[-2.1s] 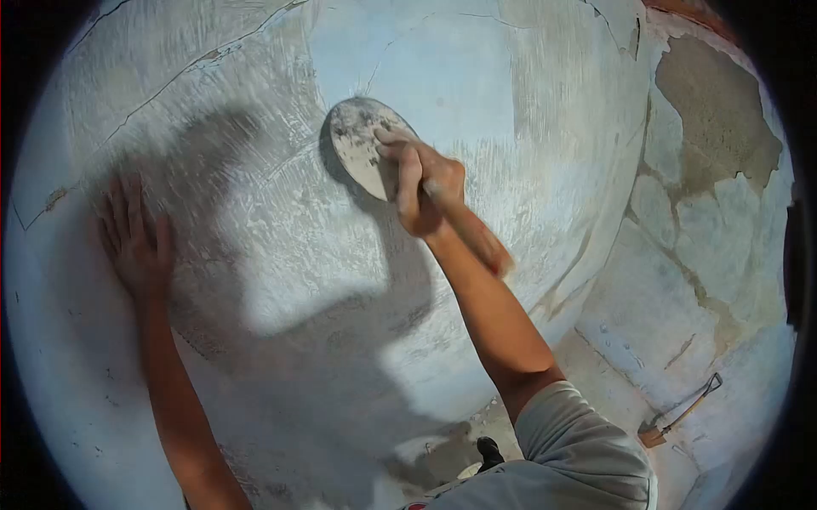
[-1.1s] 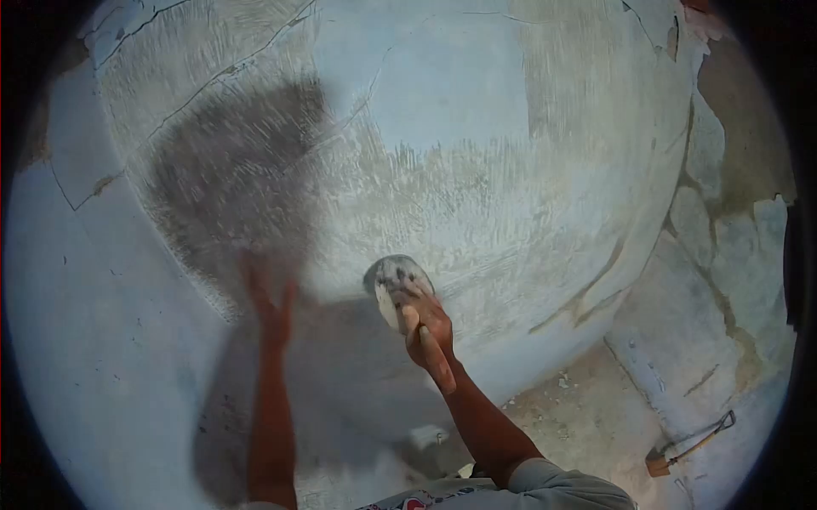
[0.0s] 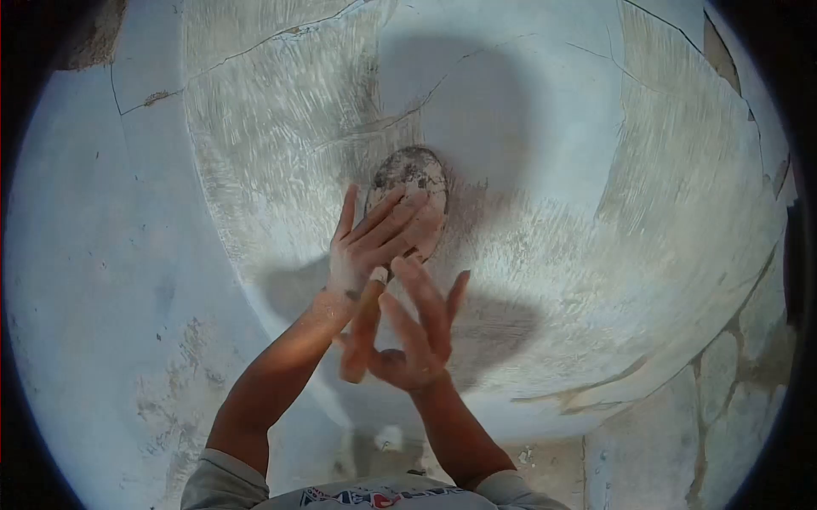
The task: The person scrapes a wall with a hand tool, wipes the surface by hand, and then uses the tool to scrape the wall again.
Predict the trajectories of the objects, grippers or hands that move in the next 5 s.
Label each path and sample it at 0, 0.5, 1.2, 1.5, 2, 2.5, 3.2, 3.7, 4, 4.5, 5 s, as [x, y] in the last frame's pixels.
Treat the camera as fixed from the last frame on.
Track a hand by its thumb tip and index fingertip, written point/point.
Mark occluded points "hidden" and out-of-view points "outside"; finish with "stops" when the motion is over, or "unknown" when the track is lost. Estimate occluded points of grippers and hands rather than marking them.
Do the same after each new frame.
oval trowel with wooden handle: [403, 217] [418, 248] [423, 188] [416, 237] [414, 231] [400, 230] [434, 204] [446, 171] [436, 235] [435, 230] [423, 200]
left hand: [417, 247]/[434, 214] [443, 277]/[456, 264] [446, 232]/[445, 231] [442, 274]/[441, 270] [439, 275]/[441, 264] [416, 287]/[419, 279] [457, 247]/[481, 247] [472, 223]/[467, 223] [458, 271]/[452, 270] [453, 271]/[483, 264] [434, 239]/[441, 229]
right hand: [342, 330]/[373, 287] [380, 371]/[408, 368] [429, 312]/[428, 318] [438, 350]/[429, 354] [445, 346]/[433, 347] [421, 349]/[431, 339] [450, 303]/[454, 272] [461, 284]/[467, 249] [441, 325]/[449, 294] [436, 311]/[446, 282] [425, 296]/[434, 269]

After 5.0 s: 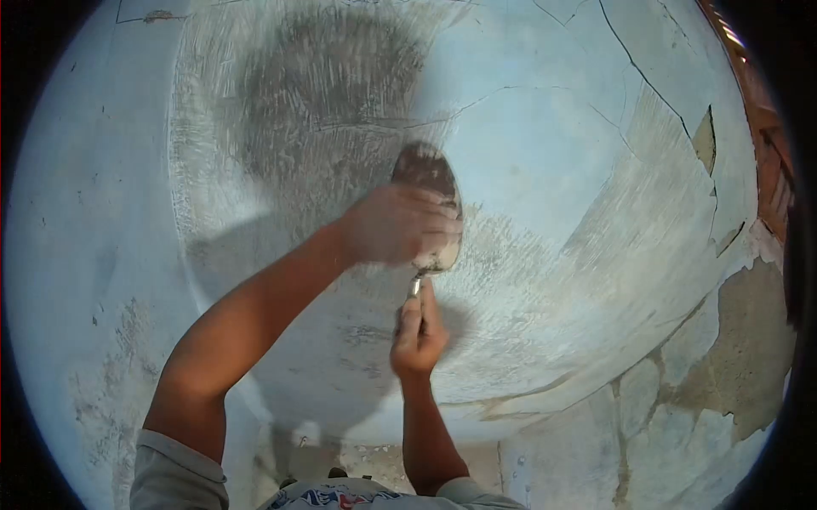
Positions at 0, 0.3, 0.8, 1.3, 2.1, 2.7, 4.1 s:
oval trowel with wooden handle: [426, 210] [413, 238] [409, 246] [410, 242] [442, 177] [429, 201] [439, 185]
left hand: [432, 251]/[442, 242] [428, 273]/[436, 264] [419, 279]/[427, 271] [420, 276]/[430, 269] [455, 220]/[467, 206] [434, 246]/[449, 233] [441, 235]/[457, 218]
right hand: [414, 305]/[422, 279] [407, 316]/[417, 292] [402, 321]/[414, 297] [399, 320]/[412, 296] [428, 271]/[440, 248] [414, 284]/[420, 266] [416, 268]/[417, 261]

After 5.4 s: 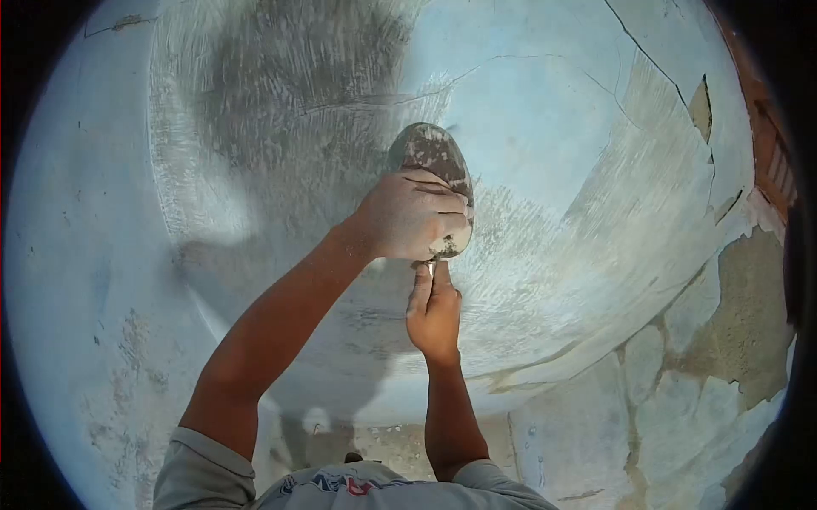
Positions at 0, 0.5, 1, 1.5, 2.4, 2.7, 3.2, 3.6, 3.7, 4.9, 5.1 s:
oval trowel with wooden handle: [434, 195] [435, 195] [432, 184] [426, 202] [440, 166] [414, 238] [422, 220] [419, 221] [426, 203] [449, 140] [418, 212]
left hand: [440, 243]/[456, 231] [446, 242]/[450, 230] [444, 229]/[448, 217] [440, 244]/[443, 236] [444, 219]/[463, 203] [427, 271]/[442, 255] [434, 258]/[442, 244] [431, 265]/[442, 243] [436, 249]/[452, 230] [455, 193]/[465, 181] [432, 244]/[444, 231]
right hand: [419, 273]/[418, 264] [421, 272]/[421, 262] [418, 260]/[422, 248] [414, 275]/[412, 269] [427, 247]/[418, 253] [408, 289]/[400, 297] [412, 284]/[405, 294] [409, 287]/[400, 299] [418, 265]/[408, 279] [432, 224]/[417, 234] [407, 269]/[396, 282]

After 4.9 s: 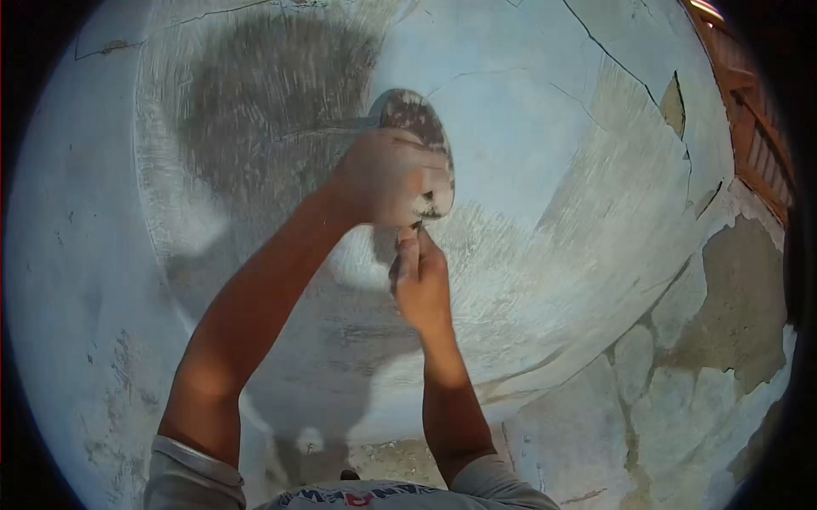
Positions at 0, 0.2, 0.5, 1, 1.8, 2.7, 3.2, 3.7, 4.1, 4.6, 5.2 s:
oval trowel with wooden handle: [416, 159] [390, 230] [414, 163] [410, 178] [395, 202] [322, 460] [317, 425] [377, 427] [412, 409] [410, 267] [401, 189]
left hand: [423, 210]/[432, 198] [404, 260]/[416, 247] [418, 208]/[430, 194] [418, 231]/[438, 202] [408, 246]/[423, 224] [325, 472]/[302, 438] [321, 485]/[334, 481] [361, 488]/[357, 481] [388, 456]/[388, 465] [381, 335]/[392, 351] [379, 275]/[390, 297]
right hand: [403, 241]/[390, 251] [382, 285]/[373, 298] [402, 237]/[388, 256] [409, 243]/[401, 249] [390, 264]/[387, 267] [326, 482]/[343, 466] [303, 469]/[349, 437] [366, 457]/[389, 421] [410, 420]/[420, 395] [380, 304]/[435, 254] [361, 199]/[397, 165]

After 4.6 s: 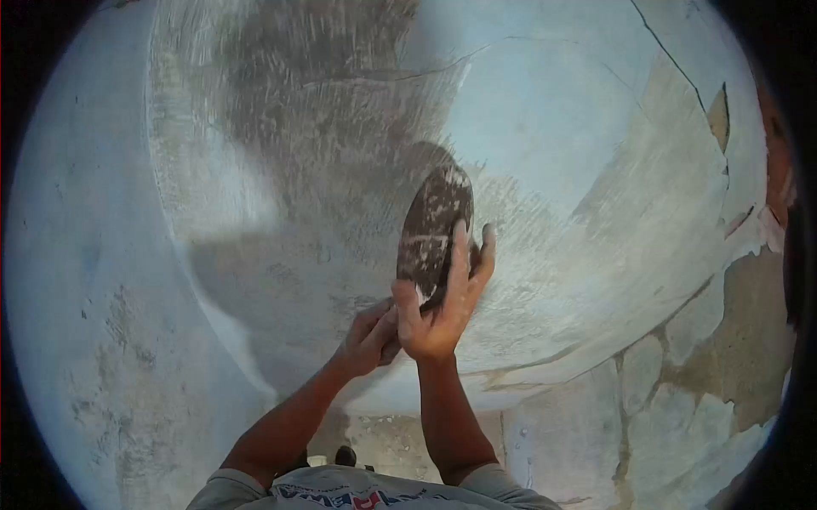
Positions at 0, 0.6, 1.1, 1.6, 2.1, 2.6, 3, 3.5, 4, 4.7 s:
oval trowel with wooden handle: [434, 240] [434, 152] [427, 147] [431, 150] [437, 129] [438, 130] [406, 194] [410, 184] [426, 156] [428, 157]
left hand: [393, 312]/[403, 330] [398, 245]/[408, 271] [387, 244]/[393, 271] [393, 242]/[399, 271] [401, 224]/[408, 263] [401, 222]/[411, 259] [383, 270]/[396, 295] [389, 261]/[395, 291] [399, 236]/[403, 270] [394, 237]/[395, 270]
right hand: [396, 278]/[465, 228] [387, 158]/[432, 124] [384, 143]/[418, 117] [387, 145]/[416, 115] [413, 159]/[427, 107] [420, 164]/[430, 108] [399, 216]/[405, 169] [409, 205]/[415, 153] [421, 177]/[431, 121] [424, 181]/[432, 126]

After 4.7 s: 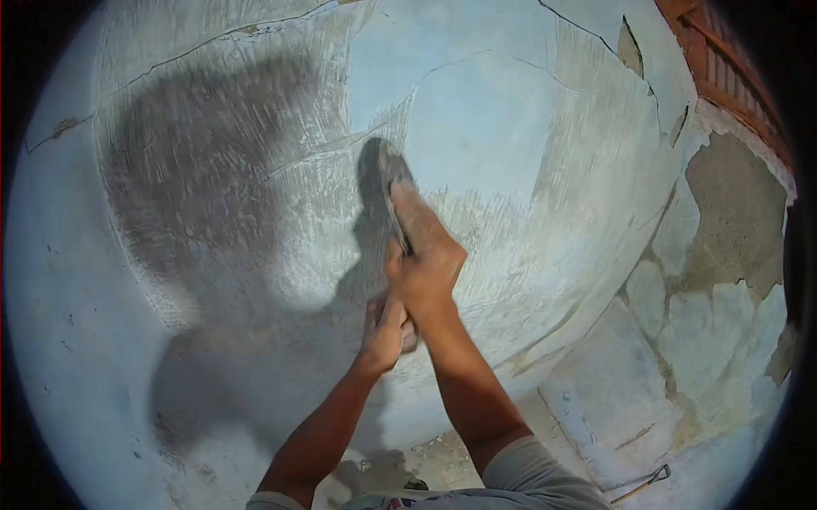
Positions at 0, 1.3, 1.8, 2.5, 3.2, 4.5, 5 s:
oval trowel with wooden handle: [401, 204] [413, 352] [475, 355] [429, 381] [402, 408] [425, 217] [440, 188]
left hand: [395, 281]/[407, 307] [400, 411]/[409, 412] [344, 265]/[332, 231] [379, 214]/[412, 179] [271, 93]/[267, 38] [152, 118]/[152, 76] [236, 55]/[230, 12]
right hand: [406, 226]/[400, 180] [397, 403]/[407, 379] [475, 382]/[471, 380] [435, 410]/[455, 389] [398, 438]/[432, 396] [399, 258]/[478, 217] [414, 236]/[491, 186]

